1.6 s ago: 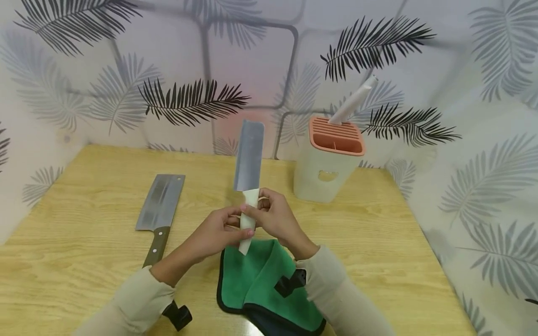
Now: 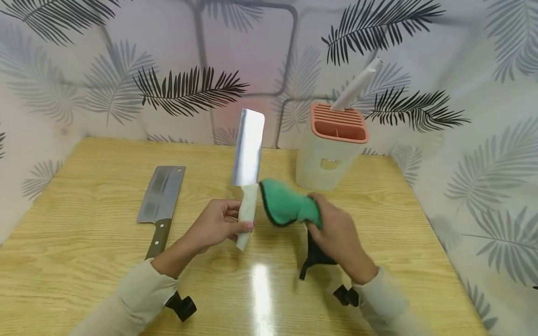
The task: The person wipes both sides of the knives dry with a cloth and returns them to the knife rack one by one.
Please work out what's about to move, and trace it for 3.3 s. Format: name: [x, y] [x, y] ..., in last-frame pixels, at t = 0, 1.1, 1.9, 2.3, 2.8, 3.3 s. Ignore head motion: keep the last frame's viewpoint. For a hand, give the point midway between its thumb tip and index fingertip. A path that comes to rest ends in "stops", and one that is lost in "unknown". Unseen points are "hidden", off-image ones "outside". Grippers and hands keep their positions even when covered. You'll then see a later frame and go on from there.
white-handled kitchen knife: [247, 175] [259, 181] [259, 190] [256, 177] [258, 173] [265, 184]
green cloth with black trim: [296, 211] [265, 138] [251, 153] [282, 124] [280, 137] [294, 128]
left hand: [256, 215] [261, 221] [258, 218] [262, 217] [261, 214] [263, 226]
right hand: [304, 205] [274, 138] [267, 154] [282, 130] [285, 153] [295, 138]

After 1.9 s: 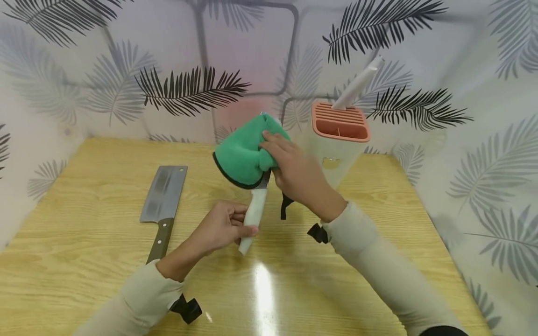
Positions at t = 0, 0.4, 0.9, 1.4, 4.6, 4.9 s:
white-handled kitchen knife: [261, 189] [257, 176] [259, 173] [266, 183] [278, 147] [278, 174]
green cloth with black trim: [251, 152] [286, 124] [288, 138] [300, 128] [253, 179] [277, 124]
left hand: [260, 217] [263, 216] [262, 213] [265, 225] [267, 201] [270, 211]
right hand: [268, 154] [283, 129] [287, 152] [296, 137] [275, 166] [295, 126]

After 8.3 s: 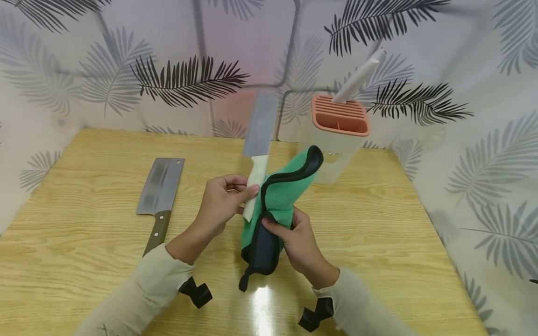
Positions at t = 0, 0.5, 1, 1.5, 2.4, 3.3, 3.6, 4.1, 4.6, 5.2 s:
white-handled kitchen knife: [258, 149] [254, 146] [261, 150] [266, 155] [275, 167] [288, 197] [284, 200] [280, 196] [288, 194] [344, 138]
green cloth with black trim: [276, 207] [280, 265] [286, 262] [290, 257] stops
left hand: [259, 185] [254, 182] [260, 186] [266, 191] [264, 193] [251, 183] [258, 197] [253, 197] [261, 197] [260, 190]
right hand: [266, 209] [280, 252] [286, 235] [281, 201] [283, 187] [307, 192] [304, 198] [331, 183] [329, 176] [386, 110]

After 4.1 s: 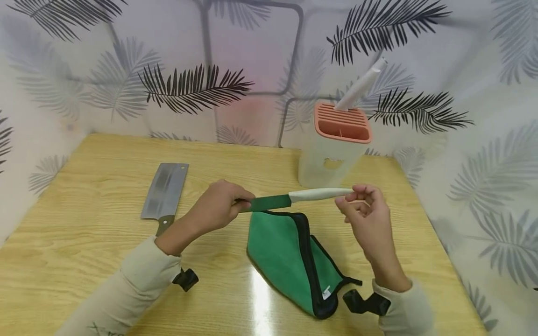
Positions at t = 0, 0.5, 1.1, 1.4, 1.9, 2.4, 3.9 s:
white-handled kitchen knife: [282, 201] [291, 199] [346, 144] [390, 78] [383, 75] [356, 96] [348, 98]
right hand: [333, 189] [331, 182] [387, 118] [432, 45] [400, 35] [367, 60] [357, 84]

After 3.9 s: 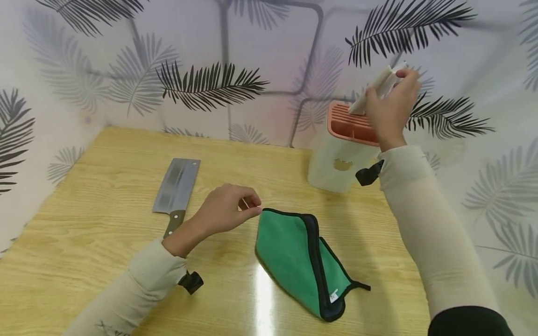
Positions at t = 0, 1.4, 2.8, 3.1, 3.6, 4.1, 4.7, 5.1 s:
green cloth with black trim: [302, 263] [302, 263] [302, 263] [302, 263] [302, 263] [302, 263] [310, 247] [272, 194]
cleaver with brown riveted handle: [173, 200] [180, 196] [217, 186] [232, 177] [258, 178] [264, 179] [261, 177] [270, 158]
left hand: [262, 207] [189, 202] [203, 197] [226, 202] [263, 217] [269, 223] [268, 220] [271, 219]
right hand: [375, 86] [189, 208] [221, 197] [236, 189] [260, 192] [284, 218] [304, 232] [279, 193]

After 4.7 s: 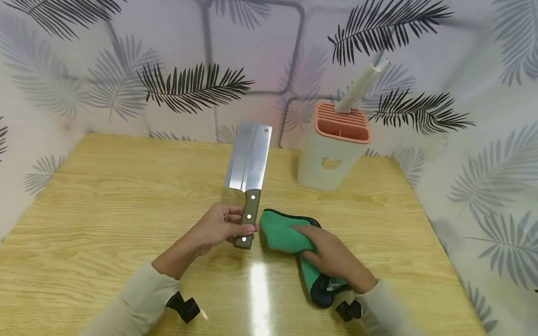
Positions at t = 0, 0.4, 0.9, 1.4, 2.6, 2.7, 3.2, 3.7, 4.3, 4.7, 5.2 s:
green cloth with black trim: [298, 246] [258, 195] [251, 157] [269, 136] [261, 173] [259, 188] [266, 202] [266, 229] [275, 249] [281, 227] [305, 170]
cleaver with brown riveted handle: [247, 178] [256, 159] [251, 184] [259, 182] [259, 193] [260, 207] [271, 153] [252, 157] [253, 162] [254, 168] [266, 189]
left hand: [257, 221] [259, 220] [258, 224] [258, 227] [262, 228] [261, 225] [264, 215] [253, 210] [264, 204] [264, 213] [270, 238]
right hand: [294, 231] [267, 194] [258, 158] [271, 143] [265, 167] [261, 180] [269, 198] [267, 216] [273, 224] [279, 205] [305, 156]

